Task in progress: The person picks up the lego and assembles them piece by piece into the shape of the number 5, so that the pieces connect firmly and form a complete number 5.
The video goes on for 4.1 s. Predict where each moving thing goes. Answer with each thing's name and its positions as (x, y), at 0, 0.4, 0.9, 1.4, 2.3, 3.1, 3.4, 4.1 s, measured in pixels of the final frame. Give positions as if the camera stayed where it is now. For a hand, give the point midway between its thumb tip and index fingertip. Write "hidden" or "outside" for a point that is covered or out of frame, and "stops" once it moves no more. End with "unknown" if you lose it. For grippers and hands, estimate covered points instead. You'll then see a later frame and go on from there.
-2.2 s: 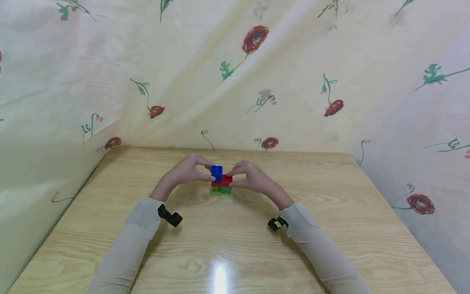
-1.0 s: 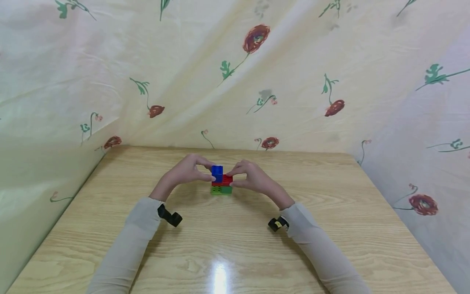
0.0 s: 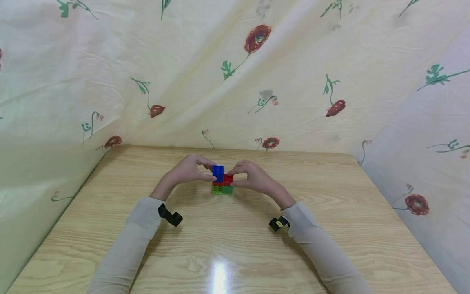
right hand: (236, 181) (237, 180) (242, 179) (253, 176) (267, 184) stops

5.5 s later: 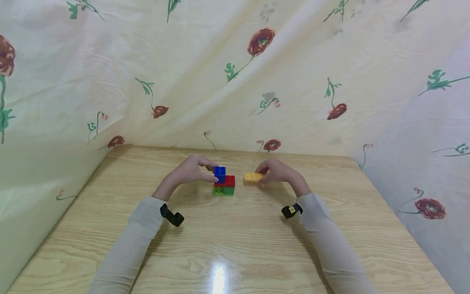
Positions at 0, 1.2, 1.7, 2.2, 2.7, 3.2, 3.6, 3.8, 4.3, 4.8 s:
yellow flat lego plate: (253, 177) (236, 156) (233, 157) (231, 159) (229, 162) (226, 165) stops
right hand: (265, 179) (249, 160) (244, 161) (243, 162) (240, 164) (238, 167) stops

